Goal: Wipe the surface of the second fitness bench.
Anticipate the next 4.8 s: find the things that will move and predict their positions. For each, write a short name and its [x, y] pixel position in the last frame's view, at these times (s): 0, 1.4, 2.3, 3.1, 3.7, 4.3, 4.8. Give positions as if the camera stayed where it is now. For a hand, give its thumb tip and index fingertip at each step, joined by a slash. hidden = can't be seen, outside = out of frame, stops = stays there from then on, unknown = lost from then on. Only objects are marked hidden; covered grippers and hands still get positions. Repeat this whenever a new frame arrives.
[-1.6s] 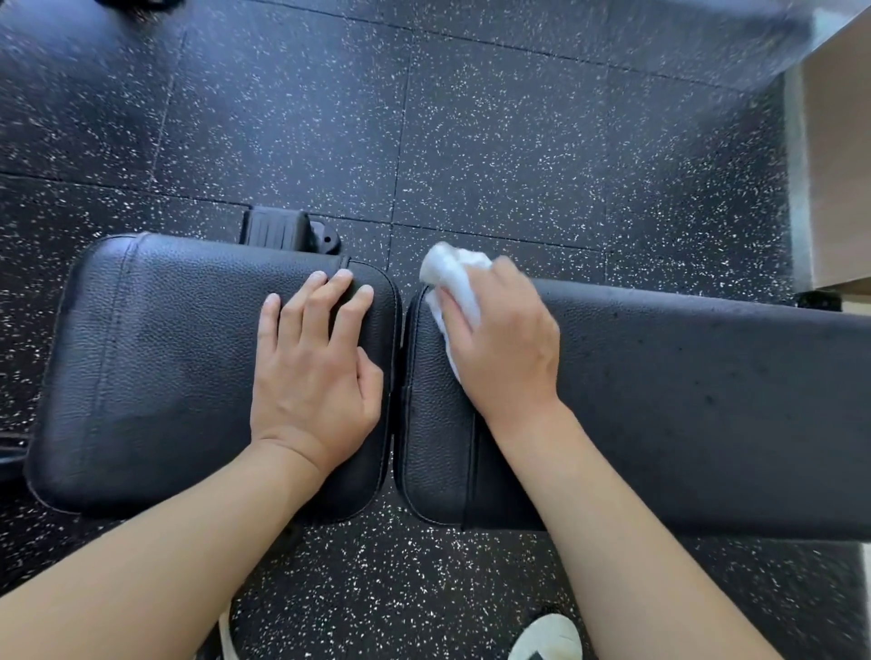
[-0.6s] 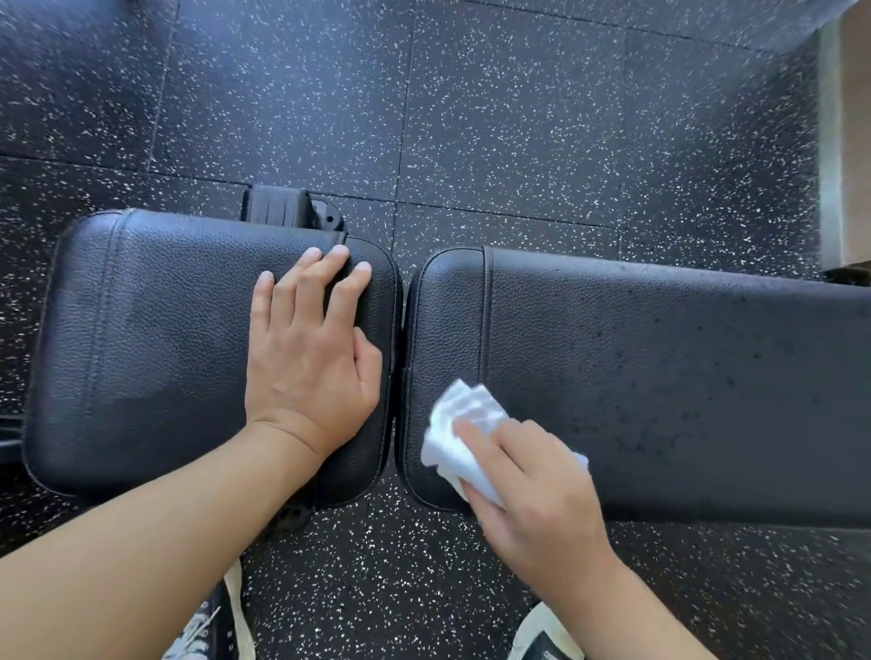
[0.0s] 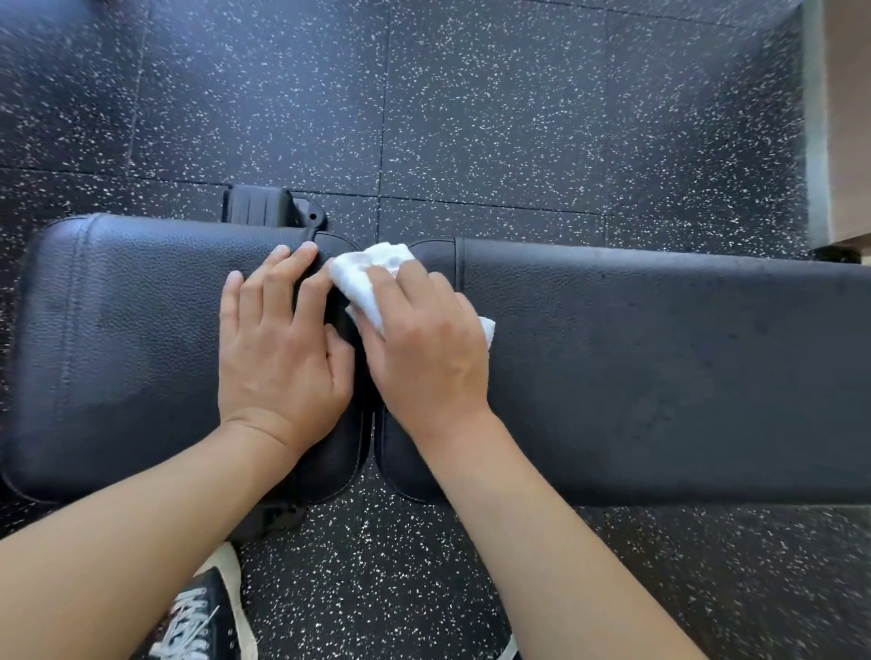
white cleaning cloth: [373, 279] [439, 258] [417, 465] [629, 433] [593, 414] [550, 316] [672, 233]
left hand: [326, 328]/[319, 266] [327, 325]/[321, 261] [328, 327]/[323, 260] [409, 381]/[416, 306] [486, 323]/[489, 266] [482, 326]/[476, 267] [481, 326]/[480, 268]
right hand: [361, 304]/[378, 278] [429, 268]/[450, 270] [430, 483]/[418, 450] [628, 442]/[624, 412] [593, 435]/[604, 411] [549, 344]/[556, 320] [665, 239]/[671, 232]

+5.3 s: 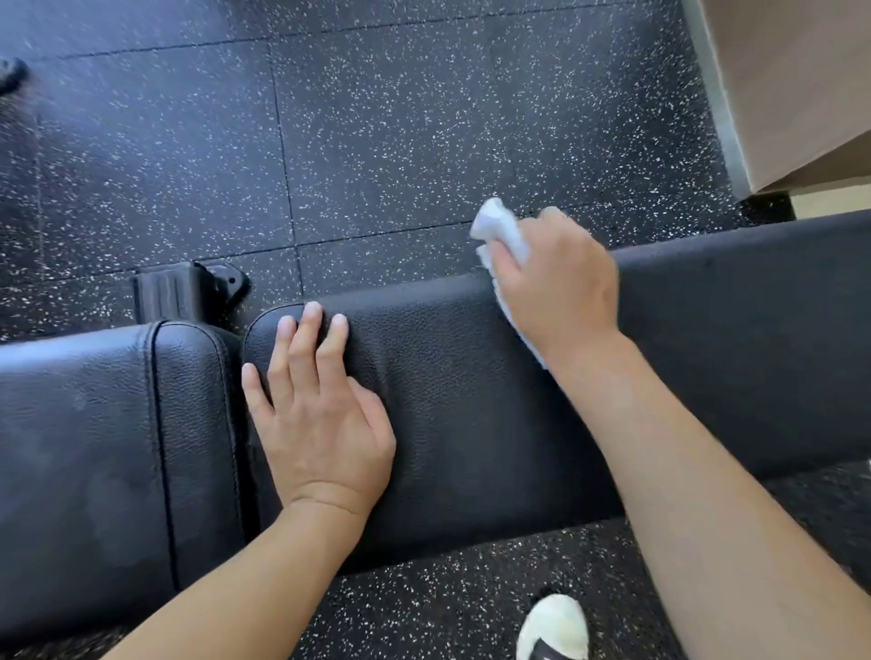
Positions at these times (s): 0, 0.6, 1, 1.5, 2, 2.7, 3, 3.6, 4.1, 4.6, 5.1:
white cleaning cloth: [501, 240] [332, 266] [432, 246] [451, 399] [438, 256] [434, 374] [583, 459] [532, 364] [551, 246] [703, 231] [511, 335]
left hand: [348, 383]/[328, 325] [349, 385]/[327, 326] [348, 384]/[327, 324] [345, 385]/[326, 323] [348, 382]/[326, 321] [354, 389]/[350, 331] [488, 410]/[484, 350] [509, 414]/[477, 367] [506, 417]/[478, 358] [506, 417]/[479, 358] [502, 419]/[473, 370]
right hand: [494, 245]/[512, 255] [326, 281]/[351, 267] [426, 261]/[454, 270] [473, 418]/[464, 387] [438, 267]/[457, 254] [436, 399]/[448, 367] [608, 480]/[591, 449] [535, 392]/[542, 372] [549, 261]/[558, 251] [700, 232]/[706, 242] [521, 358]/[523, 337]

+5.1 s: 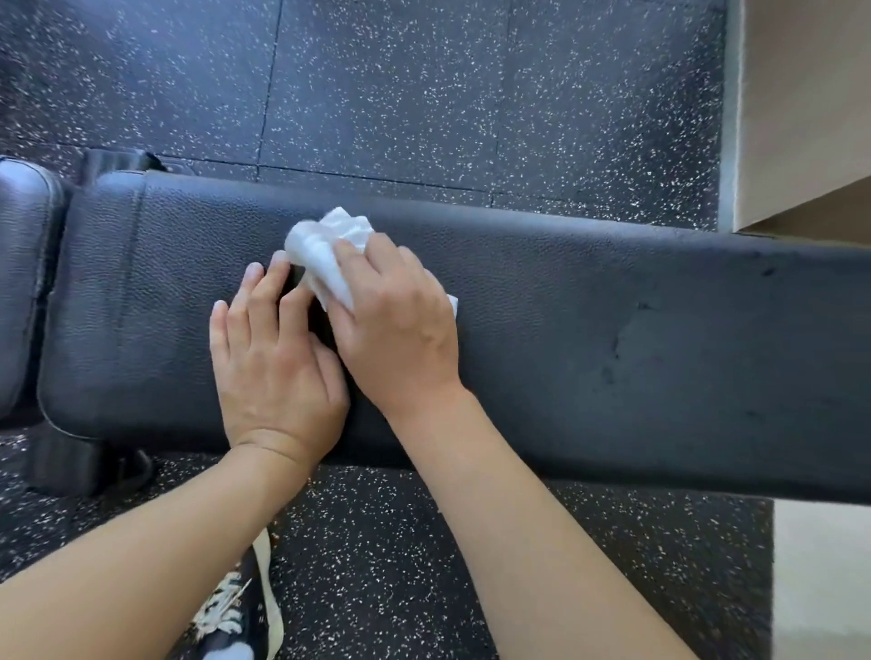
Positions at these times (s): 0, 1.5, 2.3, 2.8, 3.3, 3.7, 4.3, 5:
white cleaning cloth: [328, 254] [351, 303] [361, 328] [480, 269] [645, 327] [605, 438] [578, 347] [572, 302]
left hand: [308, 340]/[298, 287] [308, 338]/[297, 281] [310, 336]/[298, 277] [317, 344]/[303, 276] [438, 330]/[451, 263] [517, 289]/[519, 227] [513, 291]/[517, 225] [511, 294]/[515, 227]
right hand: [331, 280]/[347, 263] [355, 330]/[367, 306] [366, 357]/[376, 325] [468, 280]/[489, 269] [640, 353]/[658, 316] [622, 464]/[615, 423] [599, 373]/[593, 337] [574, 319]/[586, 303]

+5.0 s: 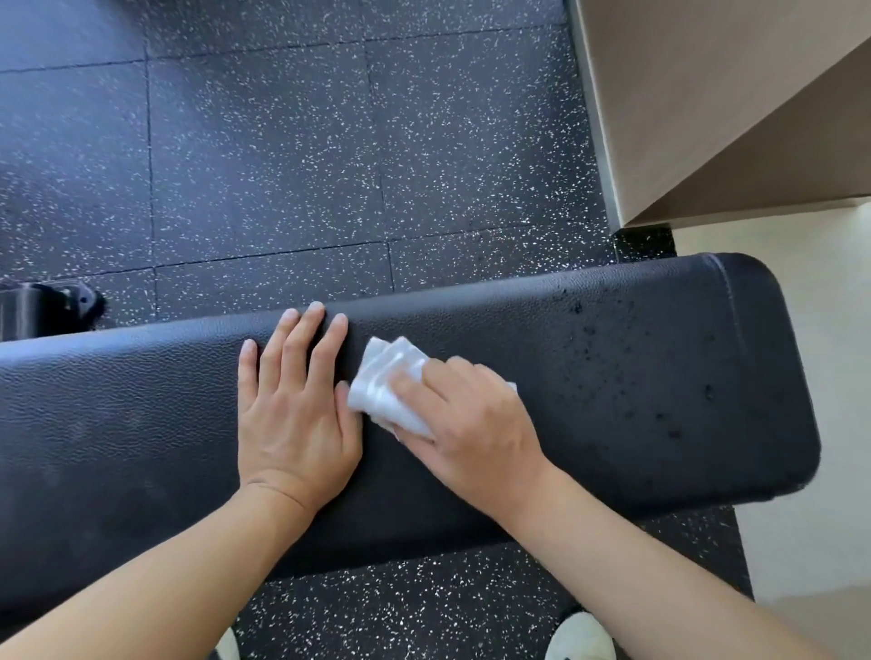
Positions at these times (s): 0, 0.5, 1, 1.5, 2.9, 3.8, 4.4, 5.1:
white cleaning cloth: [391, 382] [330, 287] [508, 256] [534, 291] [583, 426] [701, 459] [692, 442] [718, 437]
left hand: [338, 384]/[331, 318] [339, 384]/[326, 326] [339, 382]/[329, 320] [339, 381]/[329, 321] [446, 418]/[458, 365] [447, 425]/[452, 365] stops
right hand: [392, 401]/[408, 378] [331, 296]/[364, 300] [500, 255]/[533, 279] [527, 290]/[552, 300] [572, 443]/[602, 446] [687, 458]/[710, 480] [686, 446]/[709, 464] [713, 435]/[731, 455]

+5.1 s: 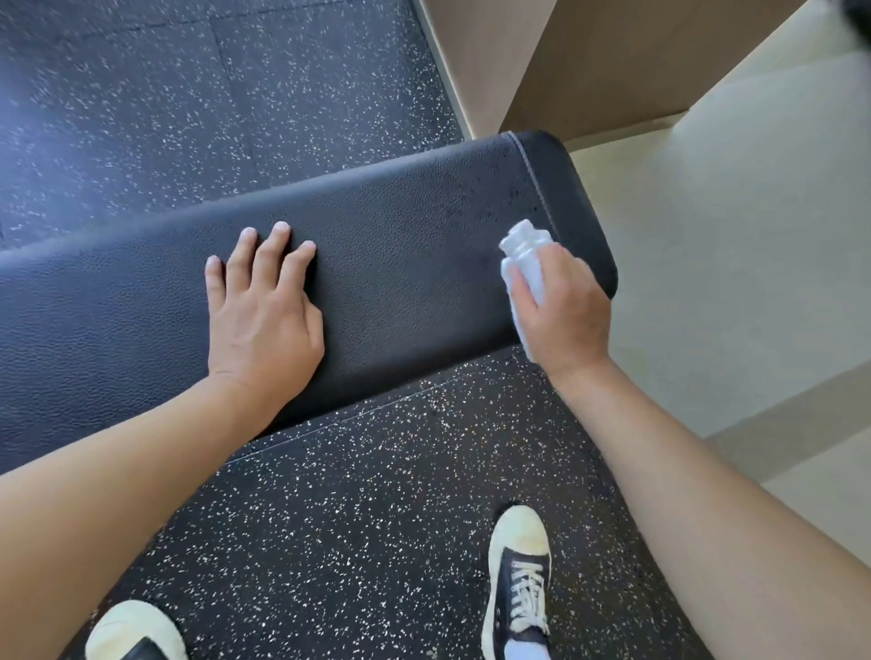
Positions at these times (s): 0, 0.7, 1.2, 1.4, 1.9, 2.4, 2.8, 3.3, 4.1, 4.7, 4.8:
white cleaning cloth: [525, 264] [551, 244] [479, 237] [526, 216] [438, 123] [437, 159] [442, 182] [537, 138] [555, 183] [458, 211] [514, 192]
left hand: [302, 301]/[299, 251] [373, 226]/[364, 185] [370, 231]/[358, 183] stops
right hand: [519, 261]/[539, 277] [546, 251]/[567, 263] [485, 246]/[487, 246] [516, 223]/[538, 237] [437, 130]/[456, 134] [434, 168]/[452, 167] [444, 197]/[459, 198] [536, 135]/[548, 152] [552, 183]/[568, 202] [466, 229]/[478, 226] [507, 201]/[526, 204]

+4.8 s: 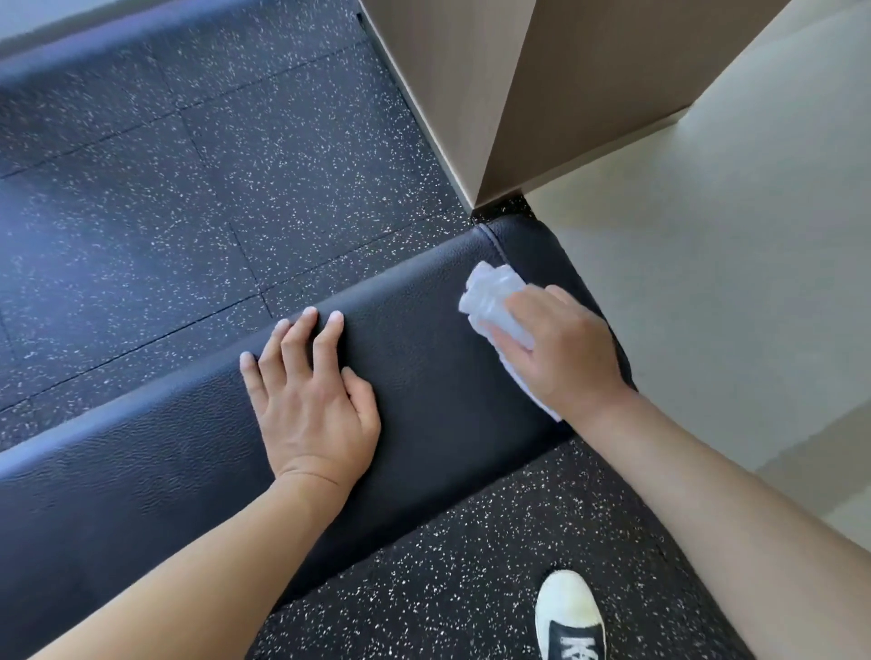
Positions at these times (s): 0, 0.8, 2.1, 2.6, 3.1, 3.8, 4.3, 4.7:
white cleaning cloth: [495, 305] [555, 349] [612, 427] [606, 429] [505, 487] [382, 573] [511, 479] [394, 558]
left hand: [344, 373]/[327, 321] [396, 408]/[432, 356] [476, 369]/[504, 311] [482, 371]/[514, 316] [483, 369]/[513, 317] [309, 515]/[367, 464] stops
right hand: [489, 316]/[511, 317] [543, 362]/[562, 364] [614, 417]/[623, 418] [620, 420]/[609, 428] [521, 477]/[515, 482] [399, 562]/[400, 570] [520, 473]/[516, 478] [412, 547]/[409, 538]

